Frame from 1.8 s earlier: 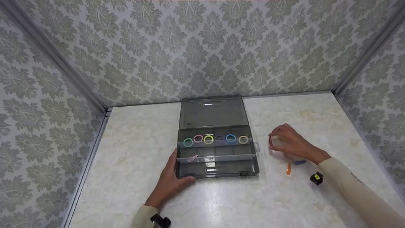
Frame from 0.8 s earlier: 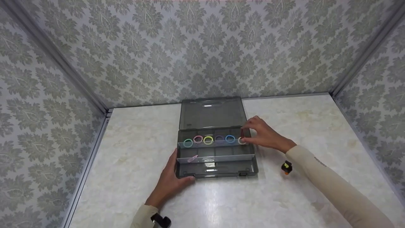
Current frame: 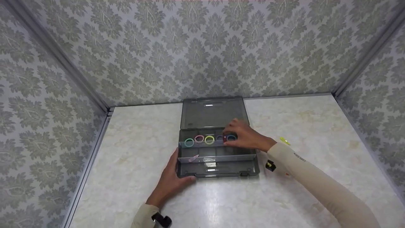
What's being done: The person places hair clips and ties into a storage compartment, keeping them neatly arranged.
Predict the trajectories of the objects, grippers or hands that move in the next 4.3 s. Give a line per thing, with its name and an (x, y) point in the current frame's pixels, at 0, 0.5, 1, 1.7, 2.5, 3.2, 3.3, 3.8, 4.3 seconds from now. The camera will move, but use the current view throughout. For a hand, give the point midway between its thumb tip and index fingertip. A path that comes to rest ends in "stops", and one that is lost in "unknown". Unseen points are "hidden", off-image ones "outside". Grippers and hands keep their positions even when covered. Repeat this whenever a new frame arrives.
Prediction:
dark red hair clip: (225, 139) (216, 143) (211, 146) (207, 151) (205, 153) stops
right hand: (220, 139) (212, 143) (207, 147) (203, 151) (200, 151) (219, 140) (224, 138) (252, 131) (269, 132)

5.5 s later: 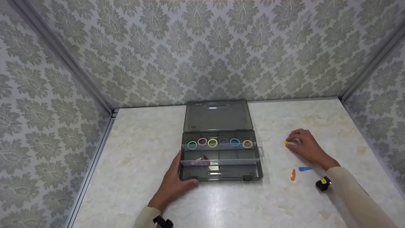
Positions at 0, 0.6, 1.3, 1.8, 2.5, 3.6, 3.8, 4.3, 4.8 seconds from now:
yellow hair clip: (288, 143) (285, 144) (269, 136) (247, 140) (232, 144) hidden hidden (210, 156) (210, 156)
right hand: (282, 143) (280, 142) (264, 136) (243, 139) (227, 144) (212, 152) (211, 152) (216, 150) (233, 145)

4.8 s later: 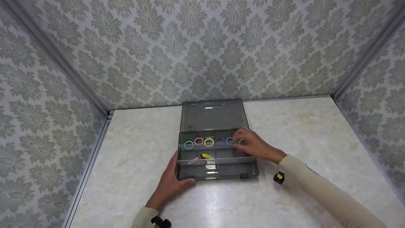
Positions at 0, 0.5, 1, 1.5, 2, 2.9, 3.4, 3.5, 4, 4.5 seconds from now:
blue hair clip: (299, 165) (299, 165) (299, 165) (299, 165) (300, 165) (300, 165) (294, 160) (291, 158) (273, 149) (256, 144)
right hand: (229, 144) (250, 139) (271, 141) (281, 153) (290, 165) (291, 166) (284, 160) (282, 158) (264, 150) (247, 145)

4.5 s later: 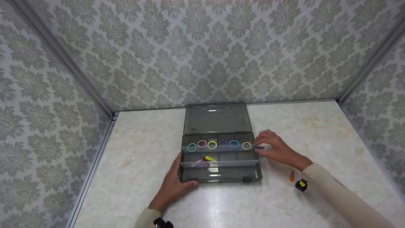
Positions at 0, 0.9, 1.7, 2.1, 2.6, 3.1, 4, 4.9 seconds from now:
blue hair clip: (259, 148) (239, 150) (228, 153) (226, 157) (223, 163) stops
right hand: (250, 148) (230, 151) (219, 156) (220, 155) (235, 148) (255, 149) (280, 166) (286, 174)

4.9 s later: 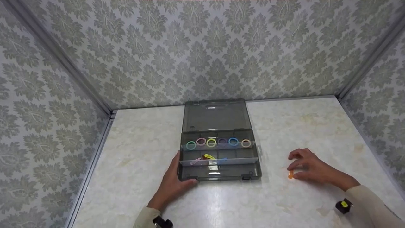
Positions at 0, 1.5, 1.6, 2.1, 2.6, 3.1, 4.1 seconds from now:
orange hair clip: (290, 174) (264, 144) (261, 144) (249, 146) (240, 148) (238, 150) (237, 151)
right hand: (286, 171) (261, 145) (258, 145) (246, 147) (238, 148) (236, 150) (234, 150)

